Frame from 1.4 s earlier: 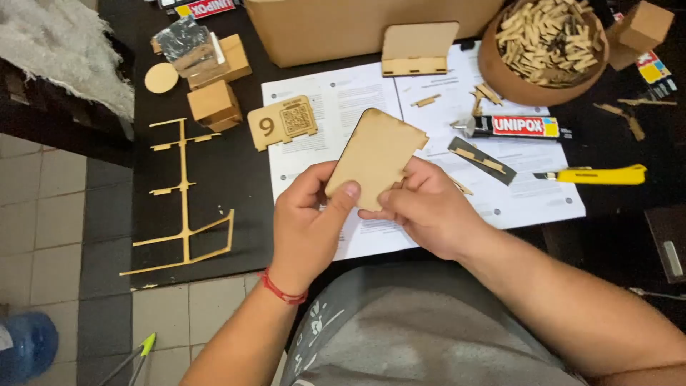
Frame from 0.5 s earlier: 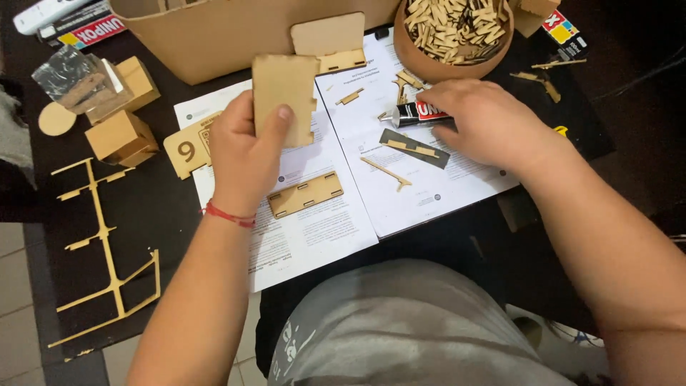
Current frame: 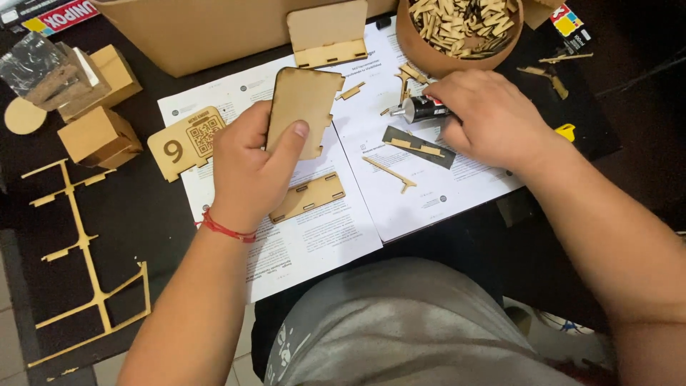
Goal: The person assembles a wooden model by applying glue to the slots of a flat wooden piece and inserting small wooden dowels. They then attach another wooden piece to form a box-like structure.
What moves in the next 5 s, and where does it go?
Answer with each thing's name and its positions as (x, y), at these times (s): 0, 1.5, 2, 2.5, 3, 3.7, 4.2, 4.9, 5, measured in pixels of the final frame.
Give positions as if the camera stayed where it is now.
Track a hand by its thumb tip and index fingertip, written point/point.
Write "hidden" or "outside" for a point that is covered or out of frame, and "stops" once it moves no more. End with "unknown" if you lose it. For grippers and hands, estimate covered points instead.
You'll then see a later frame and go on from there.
black Unipox glue tube: (434, 107) (410, 110) (399, 107) (395, 98) (392, 99) (403, 100) (405, 93) (400, 98) (398, 97)
left hand: (297, 127)/(288, 135) (301, 127)/(292, 106) (298, 136)/(290, 108) (293, 131)/(287, 105) stops
right hand: (455, 122)/(430, 92) (404, 138)/(435, 109) (394, 132)/(430, 104) (395, 123)/(414, 87) (387, 126)/(380, 58) (393, 116)/(383, 63) (399, 107)/(383, 57) stops

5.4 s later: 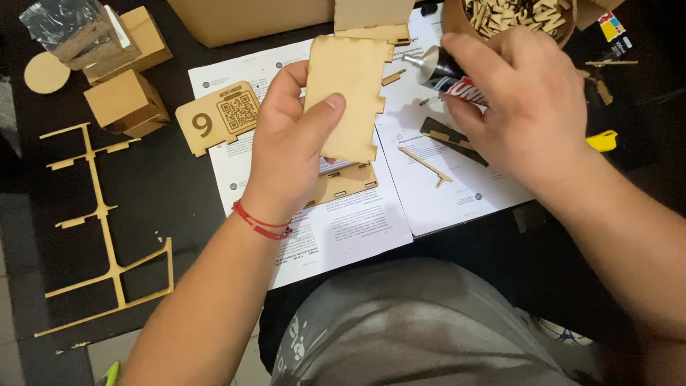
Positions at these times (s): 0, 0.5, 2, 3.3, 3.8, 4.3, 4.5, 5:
flat wooden panel with three tabs: (345, 99) (352, 104) (354, 106) (357, 107) (359, 108) (357, 107) (360, 111) (368, 114)
black Unipox glue tube: (461, 83) (451, 81) (453, 88) (449, 137) (456, 132) (452, 129) (456, 138) (459, 150)
left hand: (336, 99)/(329, 81) (340, 104)/(335, 83) (348, 110)/(335, 88) (350, 117)/(334, 88) (352, 117)/(336, 88) (351, 115)/(335, 88) (354, 121)/(338, 88) (361, 126)/(344, 91)
right hand: (458, 94)/(454, 38) (439, 93)/(446, 39) (467, 91)/(449, 49) (446, 146)/(433, 99) (452, 139)/(440, 91) (460, 127)/(435, 94) (444, 152)/(436, 94) (460, 178)/(437, 118)

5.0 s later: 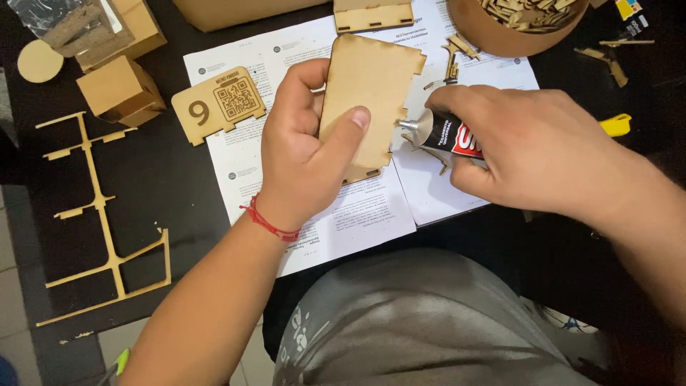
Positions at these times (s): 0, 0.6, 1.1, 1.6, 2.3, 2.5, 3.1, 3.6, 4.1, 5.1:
flat wooden panel with three tabs: (367, 100) (366, 99) (363, 100) (363, 99) (359, 97) (358, 98) (360, 97) (347, 92) (355, 91) (367, 105)
black Unipox glue tube: (463, 137) (475, 140) (465, 135) (467, 133) (469, 123) (470, 123) (490, 101) (493, 107) (586, 165) (574, 84)
left hand: (359, 113)/(341, 76) (358, 110)/(343, 73) (358, 109)/(342, 76) (356, 109)/(341, 74) (354, 108)/(336, 76) (353, 107)/(335, 75) (352, 106)/(341, 74) (334, 92)/(339, 64) (339, 90)/(337, 53) (362, 120)/(362, 83)
right hand: (463, 167)/(440, 104) (477, 170)/(456, 105) (449, 149)/(447, 94) (458, 146)/(450, 92) (464, 133)/(452, 77) (460, 135)/(453, 78) (480, 126)/(462, 78) (475, 133)/(458, 64) (613, 164)/(615, 148) (504, 86)/(506, 54)

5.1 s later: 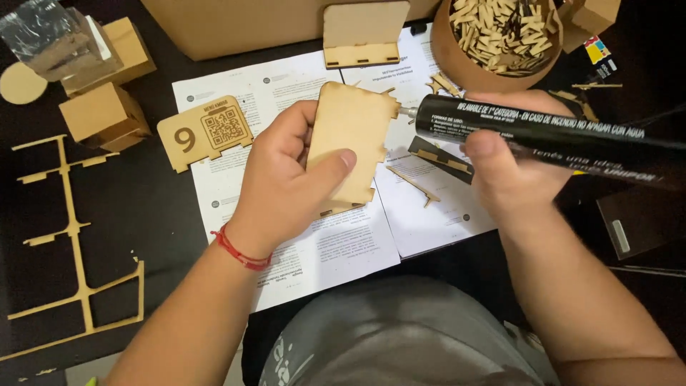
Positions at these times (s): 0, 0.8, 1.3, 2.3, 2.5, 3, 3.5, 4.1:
black Unipox glue tube: (541, 134) (545, 127) (548, 138) (578, 93) (586, 76) (537, 149) (529, 164) (531, 177)
right hand: (477, 132)/(480, 101) (496, 132)/(495, 98) (494, 147)/(492, 107) (602, 101)/(541, 70) (606, 79)/(549, 45) (513, 158)/(471, 133) (494, 177)/(468, 140) (489, 191)/(468, 145)

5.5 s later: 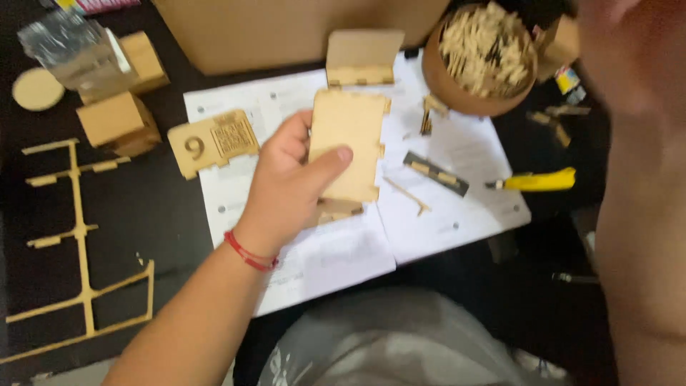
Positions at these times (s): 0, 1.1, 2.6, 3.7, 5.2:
flat wooden panel with three tabs: (347, 145) (316, 128) (329, 139) (344, 148) (345, 147)
black Unipox glue tube: hidden (483, 246) (463, 153) stops
thin wooden stick with forked end: (407, 195) (407, 195) (403, 192) (403, 169) (394, 200)
left hand: (347, 154)/(340, 127) (314, 135)/(308, 106) (328, 144)/(322, 124) (341, 155)/(337, 129) (340, 155)/(338, 129)
right hand: outside/(589, 16) (538, 267)/(500, 244) (419, 201)/(421, 201) (442, 161)/(419, 155) (421, 196)/(405, 192)

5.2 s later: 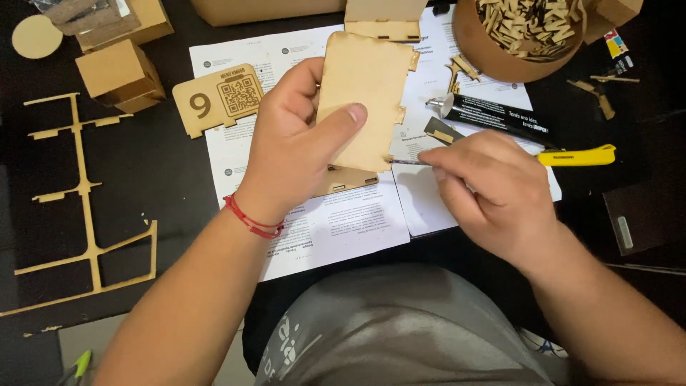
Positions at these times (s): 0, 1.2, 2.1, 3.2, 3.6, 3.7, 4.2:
flat wooden panel with three tabs: (362, 101) (366, 102) (368, 99) (420, 213) (420, 216) stops
thin wooden stick with forked end: (416, 162) (416, 172) (434, 156) (500, 144) (477, 147) (477, 146) (482, 158)
left hand: (356, 109)/(355, 79) (360, 110)/(360, 81) (361, 106)/(360, 75) (408, 212)/(403, 216) (405, 218)/(400, 226) (406, 217)/(396, 231) (406, 220)/(394, 234)
right hand: (445, 161)/(427, 155) (452, 167)/(431, 162) (441, 172)/(434, 160) (524, 148)/(513, 141) (506, 147)/(489, 138) (510, 142)/(492, 137) (514, 145)/(495, 141)

